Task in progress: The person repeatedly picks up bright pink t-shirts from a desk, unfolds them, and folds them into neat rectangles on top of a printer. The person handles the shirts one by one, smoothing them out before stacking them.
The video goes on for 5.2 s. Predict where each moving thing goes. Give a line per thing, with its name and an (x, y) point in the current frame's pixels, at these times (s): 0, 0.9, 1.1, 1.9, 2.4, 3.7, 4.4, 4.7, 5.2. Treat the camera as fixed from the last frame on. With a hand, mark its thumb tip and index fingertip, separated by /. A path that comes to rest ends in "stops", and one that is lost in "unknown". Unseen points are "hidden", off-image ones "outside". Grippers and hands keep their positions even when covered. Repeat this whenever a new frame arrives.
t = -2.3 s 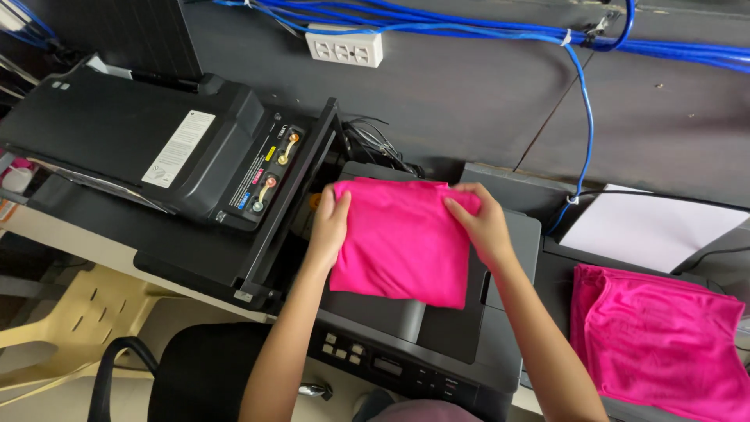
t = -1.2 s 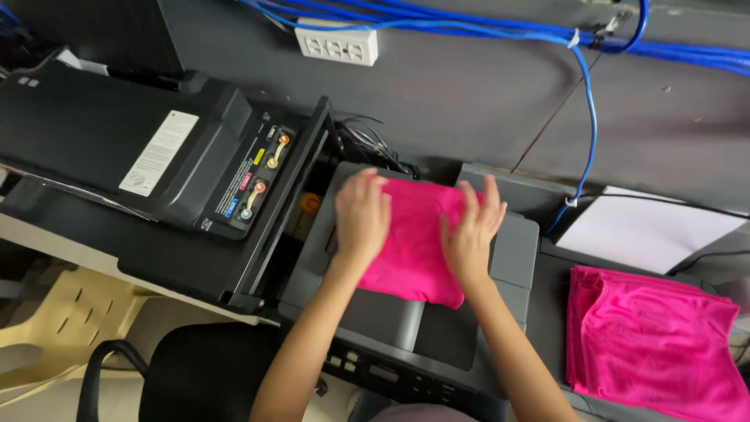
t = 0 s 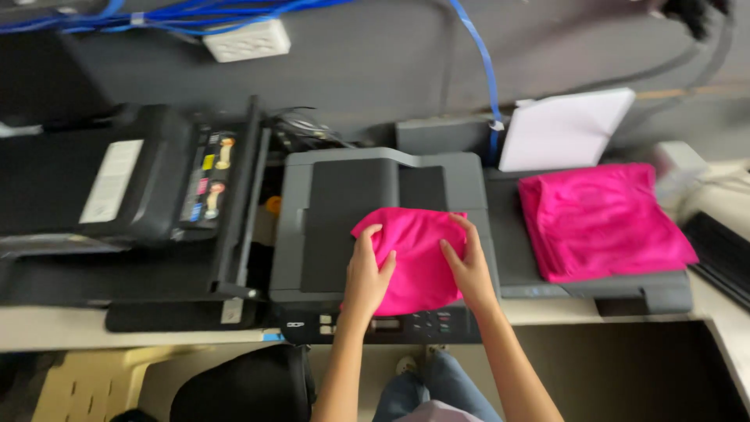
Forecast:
folded pink t-shirt: (415, 258) (644, 215) (627, 219) (637, 215) (649, 216) stops
left hand: (393, 251)/(377, 226) (616, 218)/(594, 185) (591, 232)/(575, 209) (616, 237)/(606, 210) (605, 226)/(595, 186) (703, 256)/(700, 240) (653, 225)/(632, 193) (644, 222)/(616, 180) (575, 359)/(548, 321)
right hand: (441, 244)/(449, 218) (679, 191)/(706, 166) (664, 208)/(681, 187) (679, 206)/(686, 212) (688, 206)/(710, 177) (642, 199)/(639, 171) (639, 199)/(644, 168) (637, 205)/(648, 170) (573, 347)/(563, 301)

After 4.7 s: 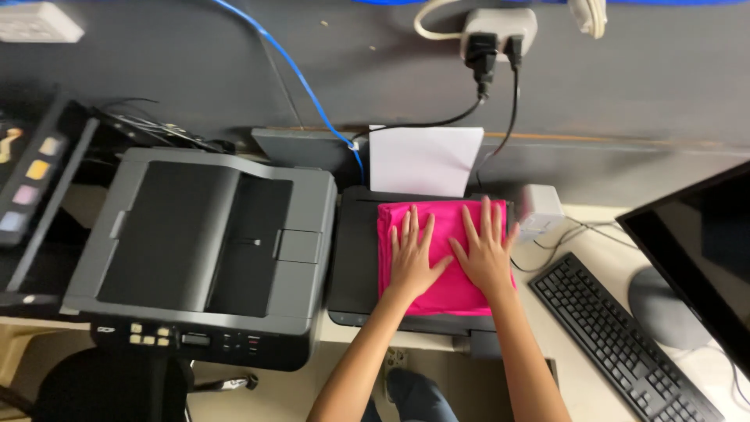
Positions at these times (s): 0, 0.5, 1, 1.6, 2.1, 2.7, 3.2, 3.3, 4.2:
left hand: (451, 259)/(430, 213) (326, 390)/(311, 349) outside outside outside outside outside outside outside
right hand: (451, 241)/(465, 207) (313, 380)/(302, 336) outside outside outside outside outside outside outside

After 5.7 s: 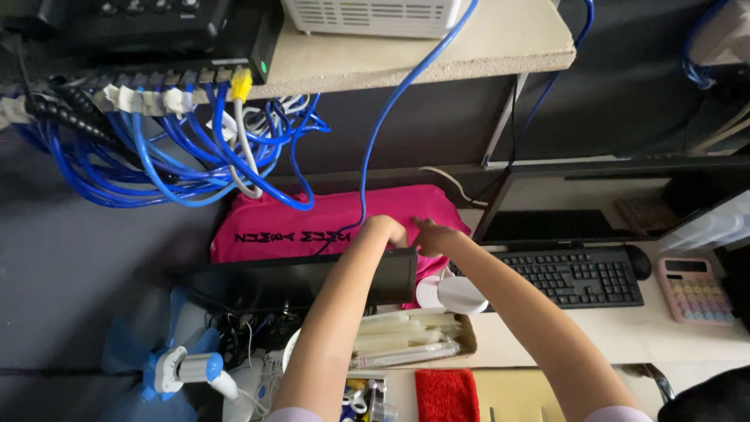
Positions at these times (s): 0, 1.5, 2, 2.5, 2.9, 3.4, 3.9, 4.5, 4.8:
pink t-shirt with black lettering: (334, 223) (335, 228) (440, 229) (525, 328) outside outside outside outside outside
left hand: (404, 249)/(397, 240) (415, 195)/(409, 170) (440, 225)/(438, 193) (465, 263)/(463, 239) outside outside outside outside outside
right hand: (422, 255)/(410, 251) (414, 211)/(408, 188) (465, 179)/(451, 183) (667, 345)/(614, 315) outside outside outside unknown

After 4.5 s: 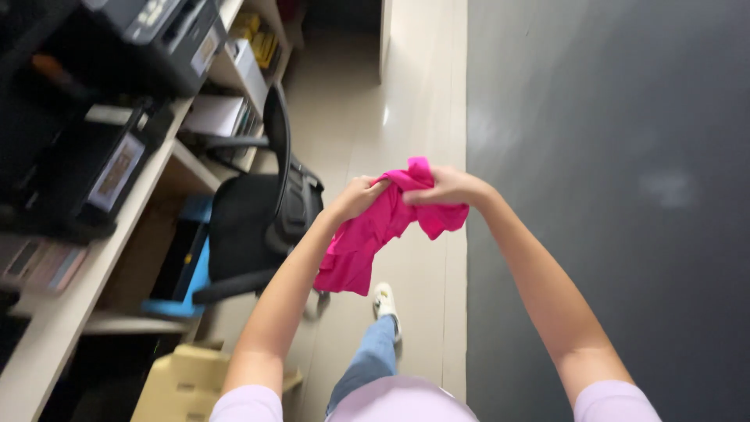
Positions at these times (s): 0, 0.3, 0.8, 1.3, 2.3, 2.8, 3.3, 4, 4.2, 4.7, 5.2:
pink t-shirt with black lettering: (381, 220) (395, 116) (356, 35) outside outside outside outside outside outside outside outside
left hand: (389, 180)/(387, 191) (385, 119)/(377, 102) (323, 46)/(322, 47) outside outside outside outside outside outside outside outside
right hand: (407, 199)/(408, 183) (414, 88)/(411, 78) outside outside outside outside outside outside outside outside outside

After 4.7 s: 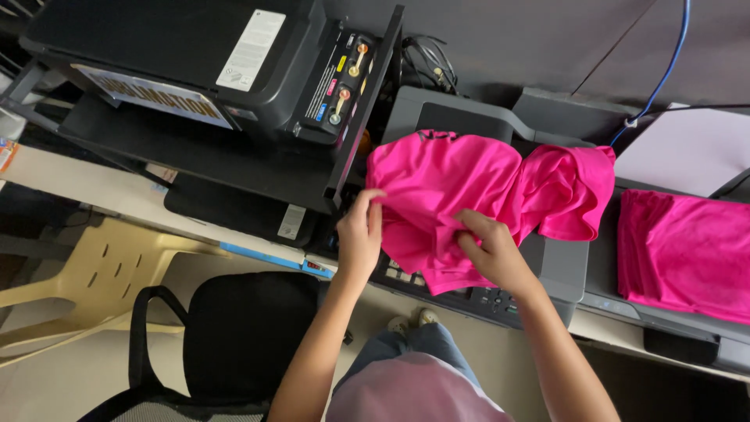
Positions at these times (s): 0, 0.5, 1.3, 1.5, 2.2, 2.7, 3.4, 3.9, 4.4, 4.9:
pink t-shirt with black lettering: (478, 202) (475, 201) (474, 205) (472, 210) (479, 204) (491, 205) (551, 266) (569, 398) outside (491, 421)
left hand: (375, 204)/(380, 191) (374, 243)/(367, 213) (391, 254)/(380, 233) (385, 246)/(389, 236) (413, 251)/(413, 231) (425, 239)/(428, 205) (533, 278)/(517, 262) outside/(559, 405) (532, 379)/(541, 350) outside
right hand: (464, 238)/(454, 220) (413, 267)/(417, 255) (438, 216)/(440, 204) (452, 210)/(451, 198) (434, 228)/(434, 217) (438, 254)/(438, 230) (595, 278)/(586, 261) (618, 410)/(608, 367) outside/(521, 409) (493, 417)/(479, 376)

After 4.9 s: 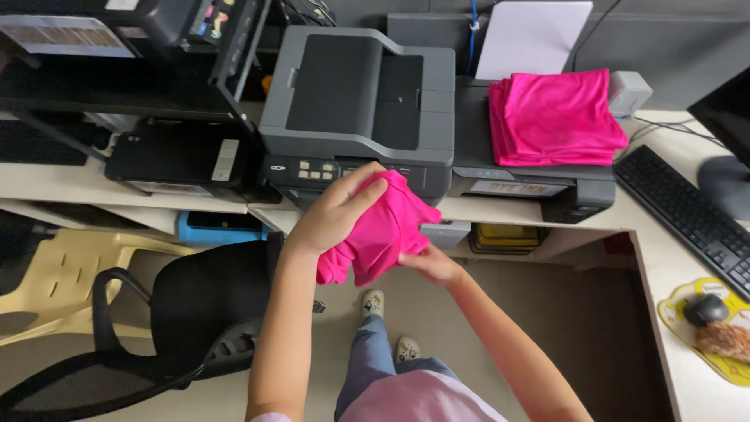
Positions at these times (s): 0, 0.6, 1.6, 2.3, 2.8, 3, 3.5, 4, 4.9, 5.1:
pink t-shirt with black lettering: (377, 229) (365, 221) (367, 197) (337, 127) (324, 82) (326, 90) (331, 92) (337, 101) outside outside
left hand: (381, 181)/(390, 179) (362, 157)/(373, 152) (329, 182)/(325, 165) (276, 95)/(310, 86) (263, 31)/(272, 18) outside outside (280, 19)/(284, 9) outside (224, 0)/outside
right hand: (400, 255)/(389, 232) (405, 223)/(387, 222) (425, 177)/(423, 164) (384, 40)/(371, 44) outside outside outside outside outside (412, 2)/outside

